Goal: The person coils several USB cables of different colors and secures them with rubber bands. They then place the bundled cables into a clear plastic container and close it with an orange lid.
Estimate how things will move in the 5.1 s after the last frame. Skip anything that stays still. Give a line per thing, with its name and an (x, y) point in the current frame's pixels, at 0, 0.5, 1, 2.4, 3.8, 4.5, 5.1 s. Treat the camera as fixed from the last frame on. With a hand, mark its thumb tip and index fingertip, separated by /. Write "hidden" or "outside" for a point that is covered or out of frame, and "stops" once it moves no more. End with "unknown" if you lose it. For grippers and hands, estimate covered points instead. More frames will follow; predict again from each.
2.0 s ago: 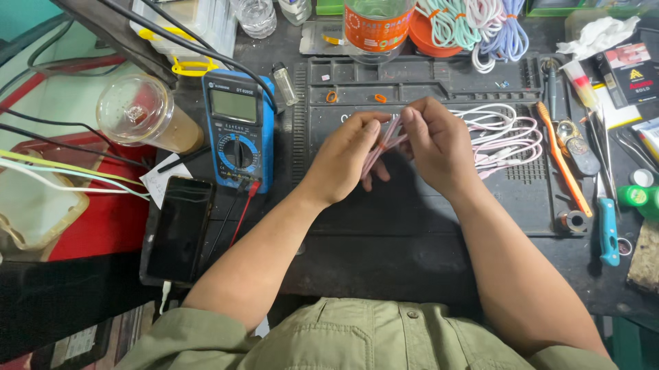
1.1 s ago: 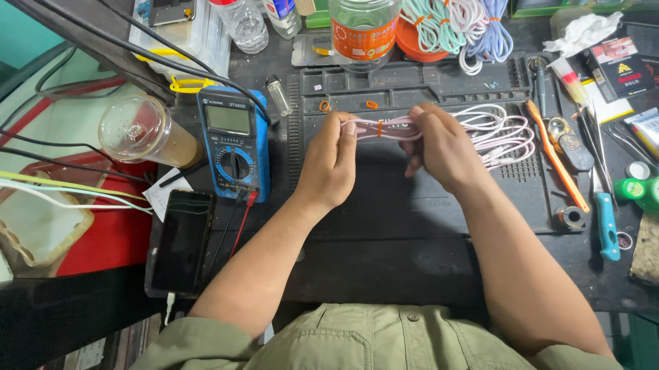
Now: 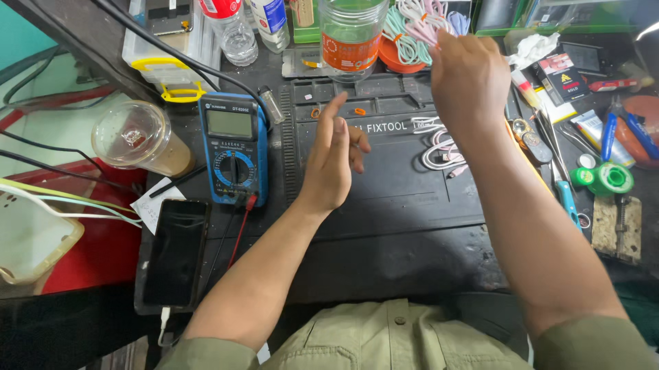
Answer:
white USB cable: (430, 128) (430, 128) (430, 128) (459, 151) (353, 126) (354, 123) (365, 127)
left hand: (341, 121)/(346, 95) (345, 127)/(361, 105) (381, 146)/(388, 155) (393, 160)/(389, 162) (330, 122)/(339, 116) (317, 117)/(357, 115) (354, 127)/(373, 132)
right hand: (436, 53)/(442, 47) (412, 32)/(424, 14) (508, 130)/(496, 126) (458, 174)/(454, 159) (353, 164)/(361, 135) (384, 132)/(376, 157) (358, 164)/(361, 153)

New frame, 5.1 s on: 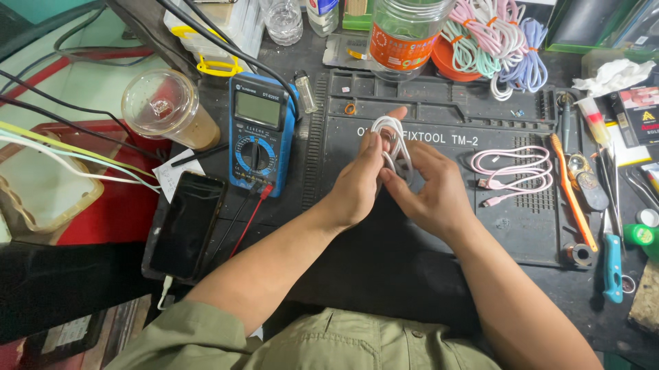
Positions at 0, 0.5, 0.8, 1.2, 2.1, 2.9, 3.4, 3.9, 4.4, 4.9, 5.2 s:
white USB cable: (392, 145) (405, 156) (387, 144) (381, 140) (377, 135) (363, 124) (402, 143) (397, 154) (401, 148) (397, 152) (400, 145)
orange rubber band: (398, 114) (398, 114) (398, 114) (398, 114) (398, 114) (411, 130) (420, 143) (423, 149) (425, 155) (424, 170) (430, 149)
left hand: (382, 137)/(402, 145) (376, 117)/(409, 131) (365, 116)/(388, 125) (360, 109)/(391, 124) (390, 126)/(403, 147) (370, 124)/(372, 141) (425, 146)/(406, 165) (410, 149)/(402, 145) (409, 150)/(394, 160) (409, 155)/(397, 171) (415, 147)/(397, 163)
right hand: (381, 174)/(387, 162) (409, 178)/(409, 172) (397, 160)/(405, 150) (387, 160)/(402, 155) (408, 164)/(388, 149) (412, 121)/(409, 132) (419, 151)/(418, 164) (413, 163)/(407, 175) (440, 157)/(429, 164) (437, 168)/(419, 182) (435, 151)/(426, 137)

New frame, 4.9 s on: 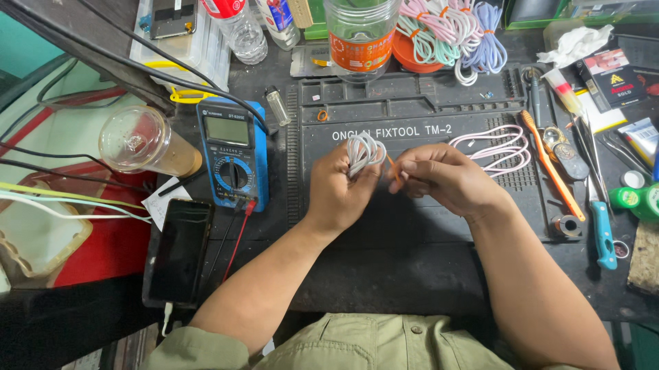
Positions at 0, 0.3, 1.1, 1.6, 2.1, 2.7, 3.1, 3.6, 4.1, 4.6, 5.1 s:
white USB cable: (364, 154) (365, 148) (383, 159) (397, 170) (387, 156) (383, 140) (387, 144) (403, 130) (511, 53) (460, 9) (473, 11)
orange rubber band: (393, 168) (398, 146) (383, 150) (383, 154) (382, 158) (385, 140) (388, 144) (403, 130) (425, 91) (447, 50) (471, 8)
left hand: (375, 155)/(366, 173) (379, 148)/(366, 165) (375, 156)/(364, 170) (389, 167)/(379, 110) (362, 160)/(374, 113) (364, 149)/(367, 128) (355, 143)/(372, 121) (367, 142)/(375, 127) (380, 171)/(390, 146) (371, 164)/(381, 146) (372, 161)/(385, 149)
right hand: (406, 165)/(390, 180) (403, 147)/(393, 135) (384, 168)/(383, 140) (377, 182)/(376, 164) (396, 143)/(399, 156) (421, 125)/(409, 148) (423, 122)/(407, 153) (405, 140)/(392, 109) (517, 40)/(487, 55) (472, 8)/(468, 12) (523, 68)/(513, 58)

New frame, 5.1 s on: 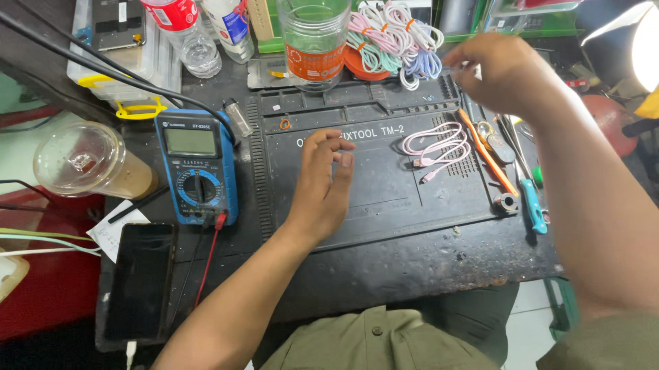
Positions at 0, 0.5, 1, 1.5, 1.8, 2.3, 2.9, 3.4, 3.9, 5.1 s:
pink USB cable: (437, 148) (426, 153) (443, 139) (387, 150) (385, 150) (314, 145) (305, 142) (317, 146) (317, 144) (339, 151)
left hand: (347, 158)/(355, 148) (355, 162)/(359, 157) (369, 171)/(373, 162) (367, 190)/(356, 153) (372, 185)/(352, 147) (326, 138)/(319, 124) (297, 127)/(298, 117) (288, 127)/(302, 127) (282, 122)/(303, 114) (304, 132)/(313, 146)
right hand: (459, 72)/(450, 65) (448, 165)/(434, 139) (455, 151)/(455, 141) (396, 163)/(387, 146) (396, 159)/(392, 149) (313, 152)/(318, 133) (329, 167)/(328, 162) (345, 174)/(355, 165) (346, 163)/(351, 173) (360, 157)/(378, 166)

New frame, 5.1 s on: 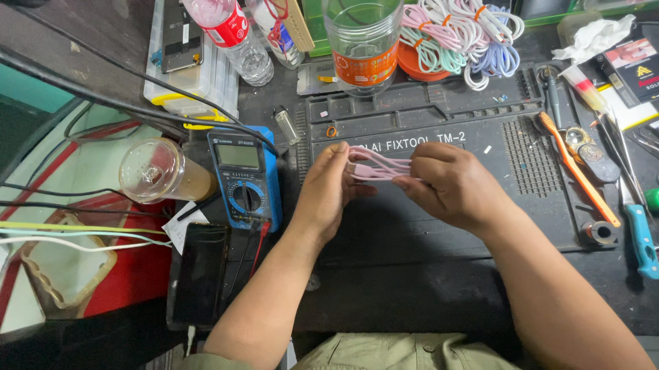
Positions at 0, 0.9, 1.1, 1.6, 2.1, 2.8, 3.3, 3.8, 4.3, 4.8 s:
pink USB cable: (379, 165) (386, 250) (389, 213) (405, 182) (323, 145) (364, 159) (355, 157) (374, 166) (394, 165) (399, 190)
orange rubber band: (332, 132) (332, 132) (332, 132) (329, 131) (385, 124) (389, 167) (389, 167) (413, 159) (413, 151) (387, 193)
left hand: (342, 144)/(352, 158) (408, 242)/(400, 274) (399, 213)/(392, 236) (409, 194)/(417, 216) (344, 147)/(349, 167) (376, 163)/(360, 184) (362, 153)/(349, 178) (383, 167)/(375, 185) (388, 167)/(385, 186) (373, 204)/(388, 140)
right hand: (398, 176)/(420, 184) (398, 225)/(423, 231) (399, 178)/(410, 186) (317, 131)/(324, 133) (376, 131)/(371, 127) (398, 174)/(396, 176) (396, 187)/(392, 190) (414, 162)/(398, 144) (400, 180)/(403, 135) (385, 211)/(379, 189)

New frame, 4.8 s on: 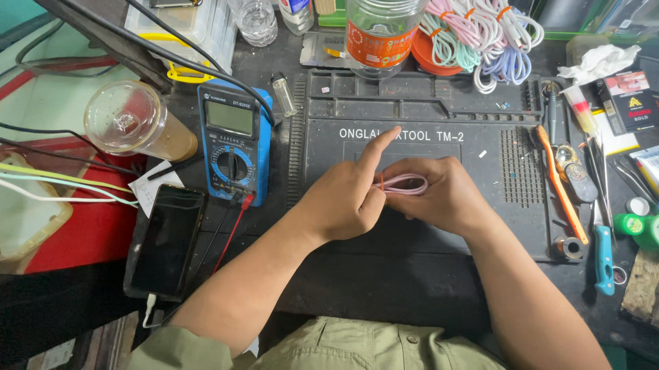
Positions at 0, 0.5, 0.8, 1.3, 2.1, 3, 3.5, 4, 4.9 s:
pink USB cable: (399, 185) (394, 173) (393, 161) (405, 152) (412, 149) (414, 162) (554, 119) (399, 25) (478, 18)
orange rubber band: (382, 185) (384, 177) (395, 159) (400, 148) (408, 142) (415, 153) (554, 111) hidden hidden
clear plastic jar with orange label: (381, 38) (381, 38) (381, 38) (381, 38) (381, 38) (381, 38) (381, 38) (381, 38) (484, 147)
left hand: (372, 195)/(397, 131) (372, 182)/(392, 130) (379, 155)/(382, 136) (372, 138)/(379, 143) (378, 133)/(384, 132) (371, 134)/(378, 156) (415, 204)/(411, 185) (400, 179)/(388, 187) (371, 275)/(274, 189)
right hand: (380, 204)/(378, 181) (411, 161)/(404, 158) (423, 145)/(414, 169) (429, 152)/(426, 162) (453, 121)/(440, 149) (452, 135)/(451, 168) (554, 144)/(559, 148) (397, 42)/outside (528, 210)/(489, 216)

